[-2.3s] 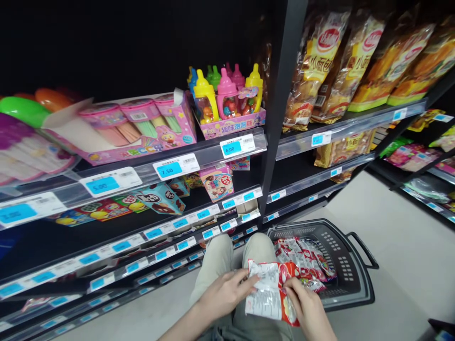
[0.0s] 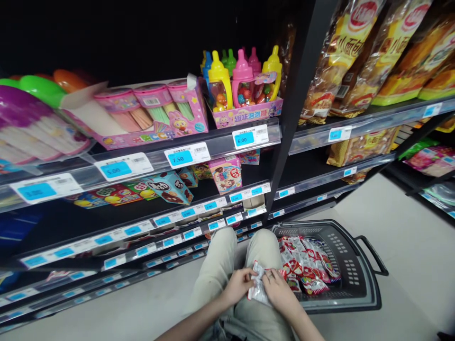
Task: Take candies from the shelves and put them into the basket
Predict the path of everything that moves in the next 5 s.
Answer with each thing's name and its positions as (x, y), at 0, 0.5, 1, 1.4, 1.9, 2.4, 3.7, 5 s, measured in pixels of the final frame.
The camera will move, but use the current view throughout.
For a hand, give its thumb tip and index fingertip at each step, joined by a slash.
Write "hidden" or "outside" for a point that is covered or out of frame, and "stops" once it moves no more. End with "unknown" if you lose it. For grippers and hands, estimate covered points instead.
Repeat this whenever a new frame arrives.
red and white candy bag: (259, 284) (260, 284) (260, 283) (262, 284) (266, 285) (269, 285) (269, 286) (271, 282)
left hand: (254, 285)/(258, 278) (257, 294)/(257, 288) unknown
right hand: (267, 282)/(263, 280) (260, 286)/(259, 283) (260, 277)/(260, 277) (263, 276)/(264, 278) (274, 282)/(273, 280) (282, 282)/(279, 283) (284, 284)/(284, 290) (287, 292)/(284, 285)

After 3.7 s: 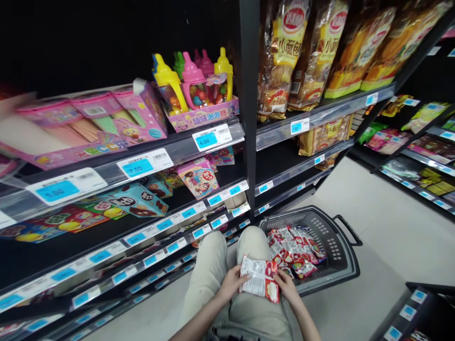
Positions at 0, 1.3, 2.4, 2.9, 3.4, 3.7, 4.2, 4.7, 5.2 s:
red and white candy bag: (259, 279) (261, 275) (260, 273) (259, 273) (257, 273) (257, 272) (258, 269) (271, 301) (261, 282)
left hand: (251, 275)/(250, 272) (252, 274)/(252, 273) (252, 275)/(249, 265) (253, 274)/(252, 274) (252, 278)/(249, 279) (252, 278)/(248, 281) (248, 268)/(247, 272) (227, 300)/(243, 289) (234, 278)/(235, 269)
right hand: (273, 274)/(274, 279) (276, 280)/(273, 274) (273, 266)/(275, 271) (270, 271)/(271, 274) (268, 262)/(269, 268) (264, 259)/(272, 267) (271, 256)/(278, 264) (298, 291)/(289, 284) (292, 286)/(289, 277)

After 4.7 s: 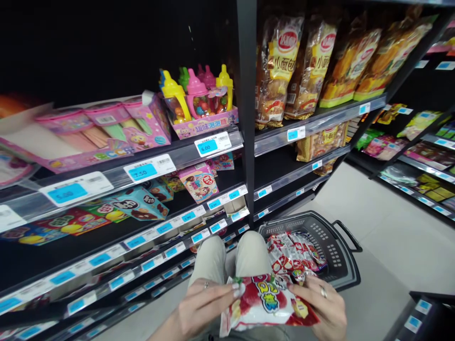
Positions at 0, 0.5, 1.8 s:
red and white candy bag: (267, 303) (257, 285) (255, 301)
left hand: (224, 303)/(239, 291) (231, 281)/(232, 272) (211, 287)/(218, 285)
right hand: (293, 294)/(285, 287) (288, 290)/(286, 280) (292, 305)/(280, 302)

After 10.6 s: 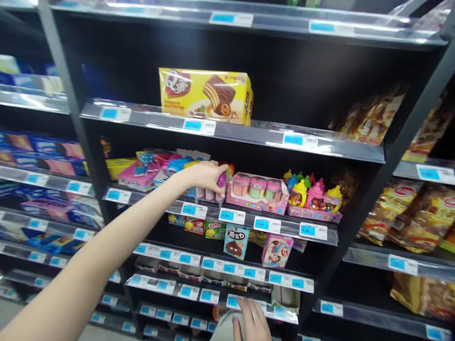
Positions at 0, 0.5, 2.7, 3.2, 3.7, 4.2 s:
purple-capped popsicle-shaped candy container: (221, 185) (221, 184) outside outside outside outside
left hand: (223, 193)/(225, 175) (222, 192)/(224, 174) (262, 318)/outside outside outside (266, 333)/outside
right hand: (231, 294)/(228, 279) (218, 200)/(224, 198) unknown

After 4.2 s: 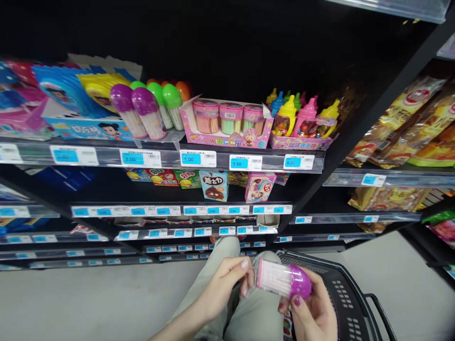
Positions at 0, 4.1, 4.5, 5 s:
purple-capped popsicle-shaped candy container: (283, 280) (290, 305) (291, 300) (296, 296)
right hand: (292, 294)/(296, 272) (312, 284)/(290, 254) (321, 287)/(296, 246) (330, 297)/(300, 255)

